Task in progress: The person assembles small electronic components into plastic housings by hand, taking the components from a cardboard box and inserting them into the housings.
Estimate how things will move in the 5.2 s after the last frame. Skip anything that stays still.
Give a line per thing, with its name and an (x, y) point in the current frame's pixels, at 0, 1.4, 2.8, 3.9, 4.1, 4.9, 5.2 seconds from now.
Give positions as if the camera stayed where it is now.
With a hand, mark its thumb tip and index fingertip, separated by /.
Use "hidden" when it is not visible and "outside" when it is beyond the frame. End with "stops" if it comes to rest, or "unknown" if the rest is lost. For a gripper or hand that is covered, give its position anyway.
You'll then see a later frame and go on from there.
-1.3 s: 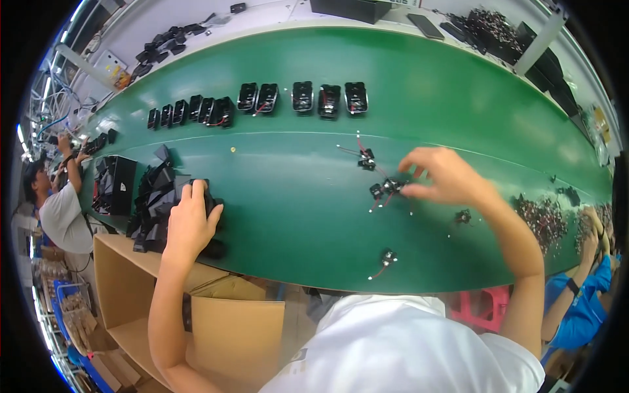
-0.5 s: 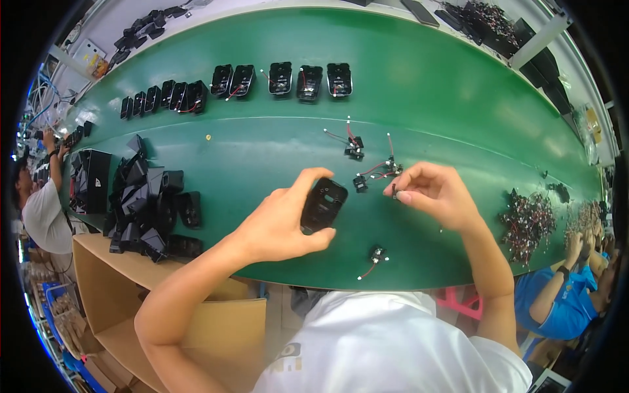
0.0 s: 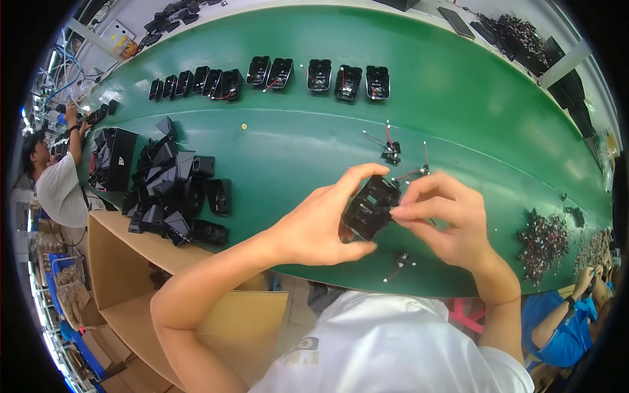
black plastic housing: (371, 208) (380, 193) (394, 180) (411, 189) (407, 183) (404, 88) (404, 88)
small wired electronic component: (392, 210) (390, 180) hidden hidden hidden hidden hidden
small wired electronic component: (391, 151) (391, 151) (391, 151) (391, 151) (391, 151) (391, 151) (437, 166)
left hand: (373, 248)/(382, 173) (358, 198)/(373, 155) (389, 203)/(364, 175) (391, 212)/(393, 173) (395, 205)/(394, 166) (266, 199)/(247, 164) (256, 215)/(250, 180)
right hand: (402, 222)/(399, 215) (391, 182)/(405, 178) (428, 177)/(385, 175) (439, 180)/(397, 176) (429, 188)/(413, 180) (421, 135)/(418, 119) (418, 168)/(417, 153)

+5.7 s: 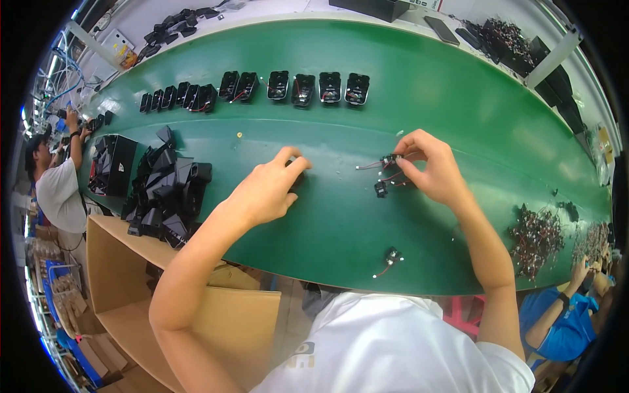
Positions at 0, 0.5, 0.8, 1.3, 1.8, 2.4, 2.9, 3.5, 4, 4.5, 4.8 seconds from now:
black plastic housing: (296, 179) (322, 192) (352, 201) (369, 183) (369, 184) (379, 185) (385, 183) (396, 177) (408, 185) (413, 206) (390, 101)
small wired electronic component: (380, 189) (379, 183) (355, 211) (347, 211) (343, 208) (346, 210) (345, 199) hidden hidden hidden hidden
small wired electronic component: (389, 161) (403, 154) stops
left hand: (286, 198)/(300, 168) (314, 211)/(321, 180) (345, 223)/(350, 189) (342, 210)/(350, 168) (345, 207)/(351, 165) (344, 200)/(352, 166) (344, 201)/(356, 163) (364, 201)/(376, 156) (389, 213)/(394, 159) (389, 215)/(403, 164) (298, 148)/(278, 109)
right hand: (399, 164)/(399, 152) (389, 184)/(387, 178) (370, 210)/(367, 203) (363, 211)/(363, 206) (360, 216)/(366, 199) (363, 209)/(368, 203) (360, 216)/(363, 192) (396, 180)/(372, 183) (411, 181)/(378, 189) (424, 189)/(380, 191) (390, 128)/(389, 111)

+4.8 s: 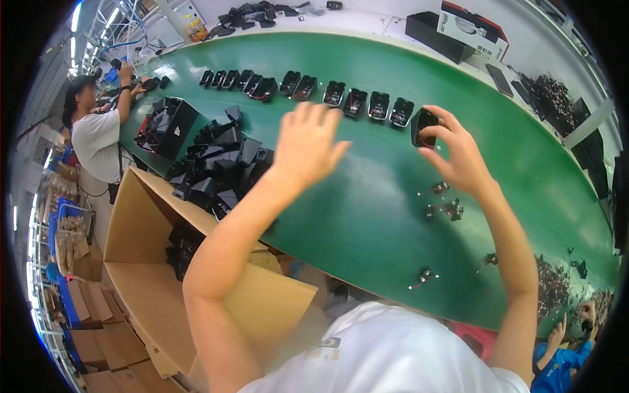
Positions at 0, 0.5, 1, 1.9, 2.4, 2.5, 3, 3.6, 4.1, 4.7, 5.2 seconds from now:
black plastic housing: (264, 157) (310, 162) (360, 168) (408, 197) (409, 192) (407, 192) (409, 188) (413, 184) (406, 189) (421, 152) (427, 126)
small wired electronic component: (439, 188) (439, 188) (439, 194) (417, 203) (398, 203) (397, 203) (396, 212) (400, 196) hidden hidden hidden
left hand: (344, 152)/(334, 115) (269, 154)/(268, 146) (345, 177)/(346, 156) (391, 176)/(408, 178) (384, 170)/(406, 170) (382, 169)/(402, 169) unknown
right hand: (426, 153)/(428, 138) (418, 138)/(424, 128) (448, 198)/(443, 183) (428, 215)/(426, 209) (405, 214)/(410, 209) (407, 215)/(410, 206) (405, 219)/(406, 213) (398, 220)/(403, 201) (408, 211)/(402, 207) (420, 174)/(423, 158) (428, 141)/(434, 127)

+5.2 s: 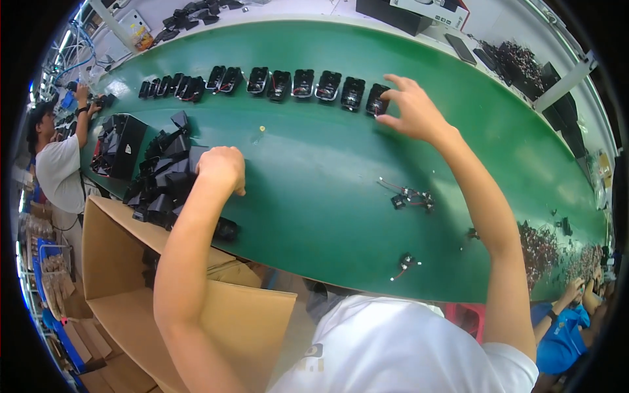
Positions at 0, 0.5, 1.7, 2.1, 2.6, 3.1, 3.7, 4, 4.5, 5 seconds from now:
black plastic housing: hidden hidden (369, 210) (362, 215) (358, 219) (371, 191) (375, 198) (372, 201) (371, 202) (373, 195)
small wired electronic component: (427, 200) (428, 198) (388, 213) (361, 224) (366, 210) (370, 196) (383, 205) (385, 207) (384, 206) (385, 199)
left hand: (239, 197)/(222, 164) (212, 191)/(214, 170) (372, 161)/(368, 207) (372, 156)/(369, 216) (372, 156)/(383, 213) (358, 139)/(357, 185) (369, 141)/(363, 192) (366, 138)/(366, 196) (369, 141)/(369, 197) (367, 133)/(366, 191)
right hand: (382, 117)/(386, 102) (432, 208)/(429, 188) (400, 218)/(401, 211) (378, 235)/(381, 238) (380, 236)/(378, 234) (377, 213)/(376, 196) (398, 208)/(399, 199) (399, 215)/(397, 203) (404, 220)/(396, 207) (388, 206)/(390, 199)

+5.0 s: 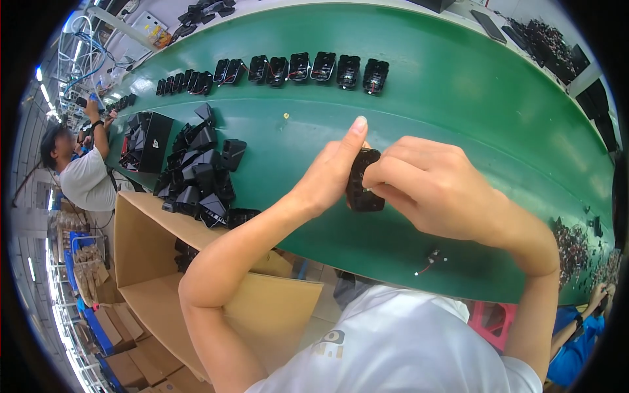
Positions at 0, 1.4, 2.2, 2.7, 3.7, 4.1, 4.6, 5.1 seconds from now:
black plastic housing: (365, 181) (382, 153) (417, 86) stops
black plastic housing: (233, 153) (233, 153) (268, 145) (396, 179) (455, 197) (456, 192) (456, 192) (461, 190)
small wired electronic component: hidden (462, 210) (462, 210) (466, 198) (451, 208) (450, 198) (437, 201) (434, 196)
left hand: (358, 114)/(366, 175) (360, 104)/(362, 136) (268, 156)/(262, 134) (390, 179)/(392, 155) (425, 193)/(441, 163) (425, 197)/(436, 154) (428, 197)/(435, 152) (433, 194)/(434, 148)
right hand: (382, 193)/(379, 186) (409, 174)/(380, 155) (424, 106)/(429, 88) (465, 205)/(468, 192) (452, 221)/(462, 208) (454, 209)/(458, 196) (442, 211)/(448, 202) (440, 218)/(448, 200)

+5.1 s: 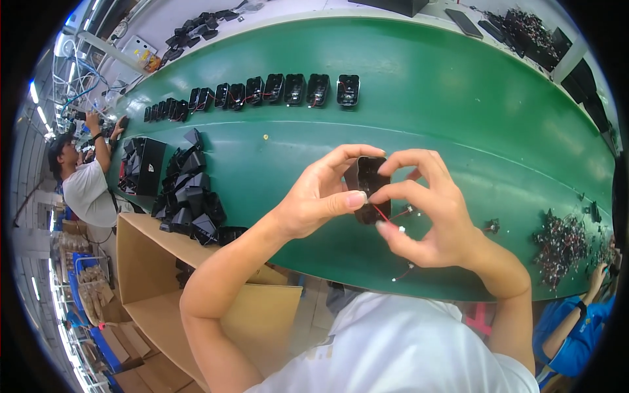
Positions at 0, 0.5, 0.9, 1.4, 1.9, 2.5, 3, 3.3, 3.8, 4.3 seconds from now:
black plastic housing: (371, 190) (370, 184) (370, 192) (397, 90) (375, 93) (374, 99) stops
black plastic housing: (232, 235) (232, 235) (232, 235) (242, 238) (255, 226) (357, 215) (382, 224) (389, 240) (385, 249) (390, 239)
small wired electronic component: hidden hidden hidden (450, 215) (450, 215) (450, 215) (452, 205) (403, 261) (385, 264) hidden
left hand: (364, 198)/(376, 151) (374, 182)/(371, 148) (382, 169)/(369, 152) (237, 250)/(226, 221) (246, 242)/(250, 215) (355, 235)/(357, 200) (377, 247)/(382, 206) (377, 265)/(394, 217) (371, 275)/(397, 225) (390, 247)/(397, 205)
right hand: (385, 222)/(386, 202) (387, 225)/(382, 194) (396, 210)/(385, 192) (404, 106)/(405, 94) (378, 109)/(381, 96) (460, 223)/(461, 207) (460, 215)/(458, 209) (418, 258)/(419, 257) (402, 266)/(399, 264) (406, 270)/(396, 245)

